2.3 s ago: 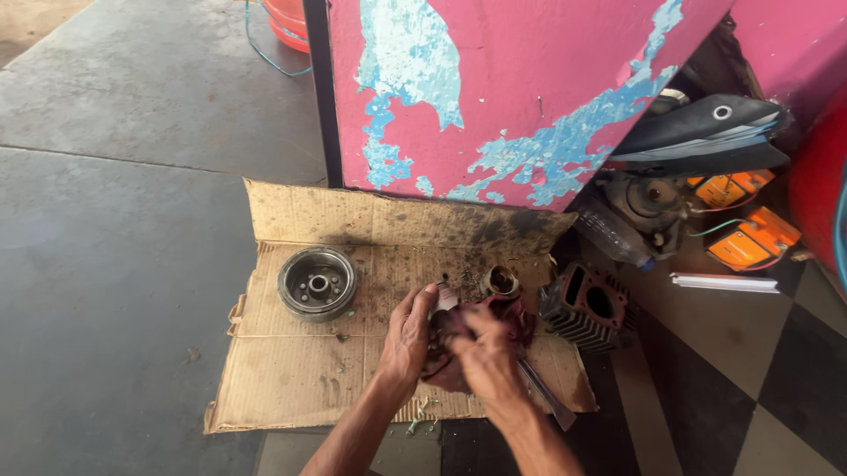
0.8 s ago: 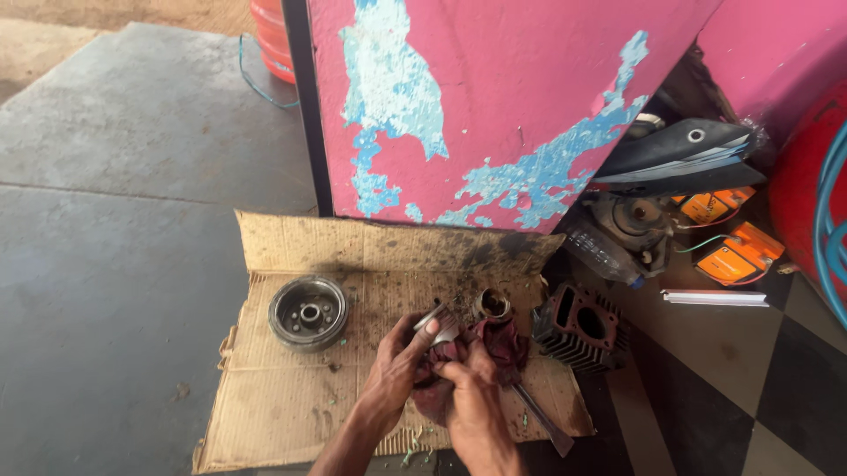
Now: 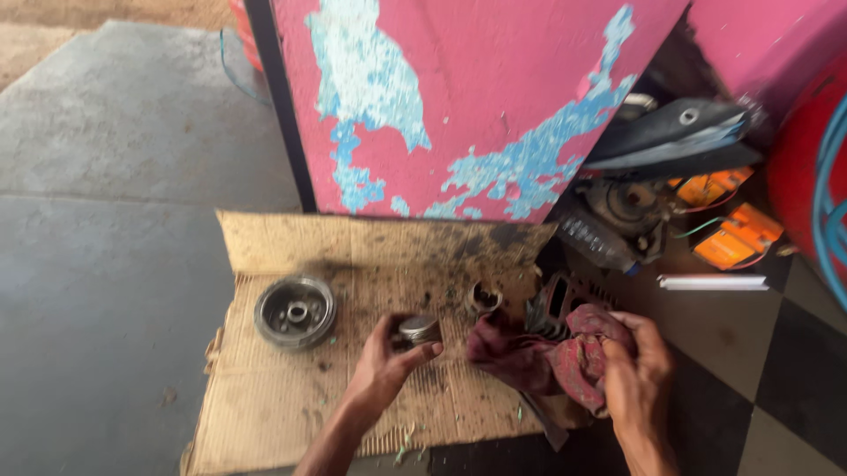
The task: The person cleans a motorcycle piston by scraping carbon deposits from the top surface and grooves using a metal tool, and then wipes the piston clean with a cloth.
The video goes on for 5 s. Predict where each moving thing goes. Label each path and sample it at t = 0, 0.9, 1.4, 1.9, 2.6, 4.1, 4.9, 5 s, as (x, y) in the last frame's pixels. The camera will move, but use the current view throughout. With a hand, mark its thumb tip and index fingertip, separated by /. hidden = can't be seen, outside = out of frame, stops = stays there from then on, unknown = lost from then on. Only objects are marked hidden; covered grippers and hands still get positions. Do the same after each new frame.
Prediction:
metal piston with dark carbon-coated crown: (420, 332) (407, 343) (411, 349) (414, 347) (426, 344) stops
maroon cloth rag: (556, 357) (567, 380) stops
thin flat metal scraping blade: hidden hidden hidden hidden (459, 359) (494, 344) (504, 356) (522, 361)
left hand: (439, 344)/(414, 318) (423, 369)/(405, 328) (429, 374)/(410, 332) (427, 369)/(410, 326) (445, 367)/(414, 317) (450, 369)/(418, 323) stops
right hand: (611, 342)/(609, 321) (412, 463)/(416, 445) outside/(389, 469) (440, 470)/(431, 437) (464, 380)/(459, 350) (491, 350)/(485, 341) (497, 338)/(492, 319) (515, 327)/(507, 317)

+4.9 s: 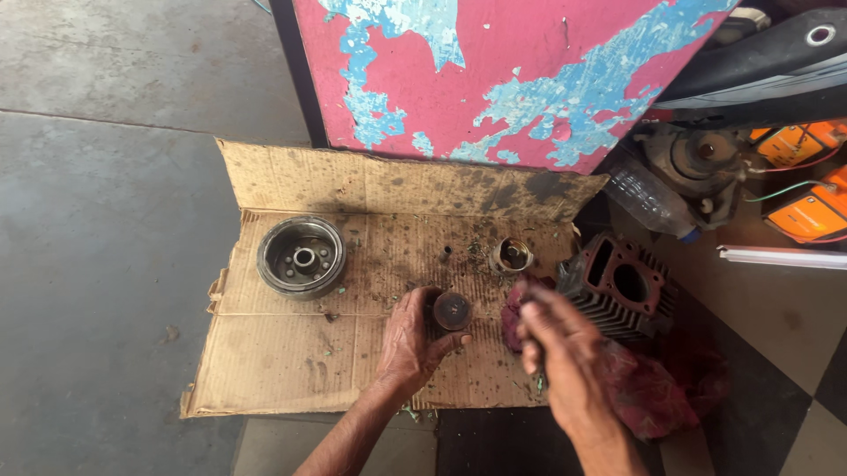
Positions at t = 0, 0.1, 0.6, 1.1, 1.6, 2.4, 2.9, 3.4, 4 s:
thin flat metal scraping blade: (536, 337) (558, 346) (517, 329) (487, 345) (483, 349) (462, 322) (463, 335) (462, 345) (464, 321)
left hand: (476, 343)/(442, 293) (476, 343)/(443, 294) (453, 350)/(438, 299) (463, 347)/(436, 290) (454, 347)/(435, 295) (452, 348)/(432, 295) (449, 347)/(430, 295) (446, 341)/(430, 292) (451, 338)/(428, 293)
right hand: (531, 317)/(526, 294) (553, 307)/(544, 294) (506, 345)/(510, 308) (486, 355)/(483, 326) (481, 361)/(479, 333) (480, 348)/(471, 318) (486, 357)/(474, 333) (477, 363)/(471, 337) (478, 329)/(471, 316)

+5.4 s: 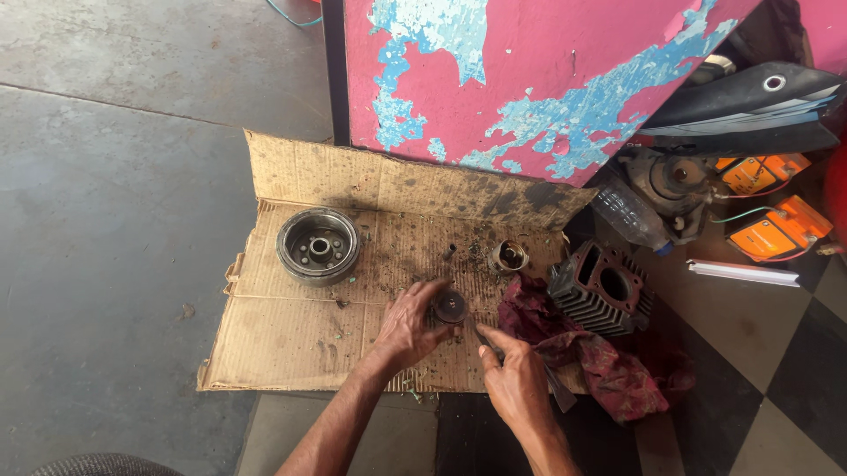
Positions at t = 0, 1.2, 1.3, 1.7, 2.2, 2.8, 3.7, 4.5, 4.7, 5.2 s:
thin flat metal scraping blade: (482, 337) (477, 330) (477, 322) (478, 323) (474, 323) (479, 326) (482, 319) (482, 321) (479, 327) (478, 327)
left hand: (456, 334)/(444, 275) (466, 334)/(451, 285) stops

